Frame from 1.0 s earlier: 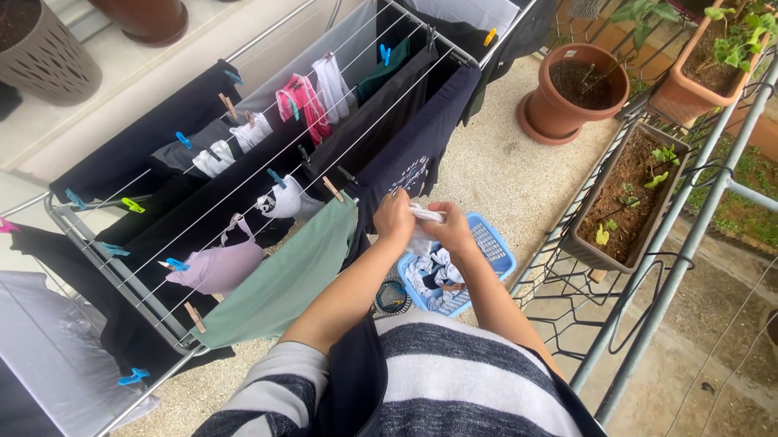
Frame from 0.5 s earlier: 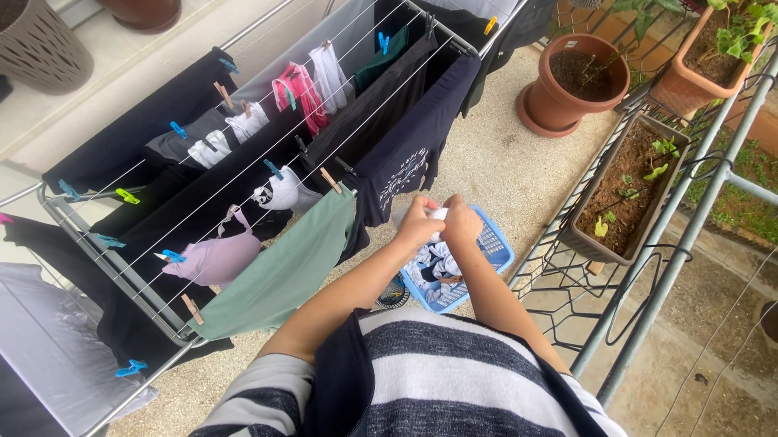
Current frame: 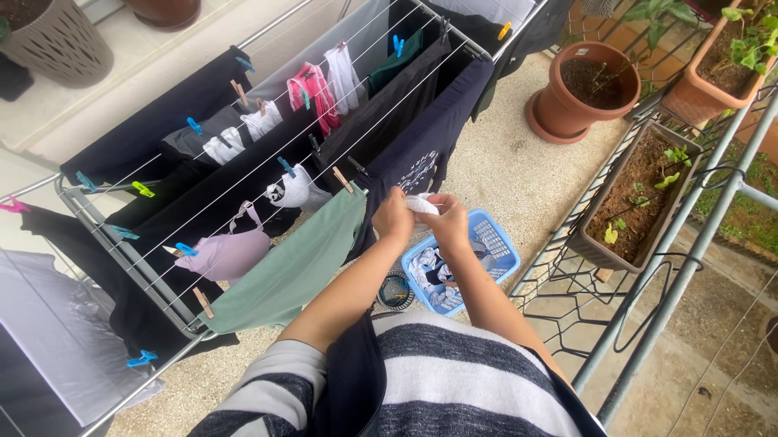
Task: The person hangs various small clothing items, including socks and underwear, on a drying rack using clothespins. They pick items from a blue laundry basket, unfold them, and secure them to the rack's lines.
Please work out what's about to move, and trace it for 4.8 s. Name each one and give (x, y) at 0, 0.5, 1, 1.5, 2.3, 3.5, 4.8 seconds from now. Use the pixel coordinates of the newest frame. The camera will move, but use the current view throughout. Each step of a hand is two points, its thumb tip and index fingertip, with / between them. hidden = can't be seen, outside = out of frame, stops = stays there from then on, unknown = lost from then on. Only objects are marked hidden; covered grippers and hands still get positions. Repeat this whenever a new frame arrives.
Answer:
small white sock: (421, 205) (425, 200) (429, 199) (410, 188) (427, 197) (426, 183) (597, 197)
left hand: (402, 205)/(403, 200) (414, 198)/(409, 194) (428, 210)/(426, 190) (397, 184)/(397, 180) (428, 200)/(431, 150) (417, 172)/(409, 140) (333, 159)/(337, 157)
right hand: (416, 214)/(429, 199) (424, 209)/(436, 202) (432, 197)/(439, 192) (409, 196)/(426, 176) (438, 156)/(420, 176) (452, 179)/(457, 174) (638, 164)/(637, 173)

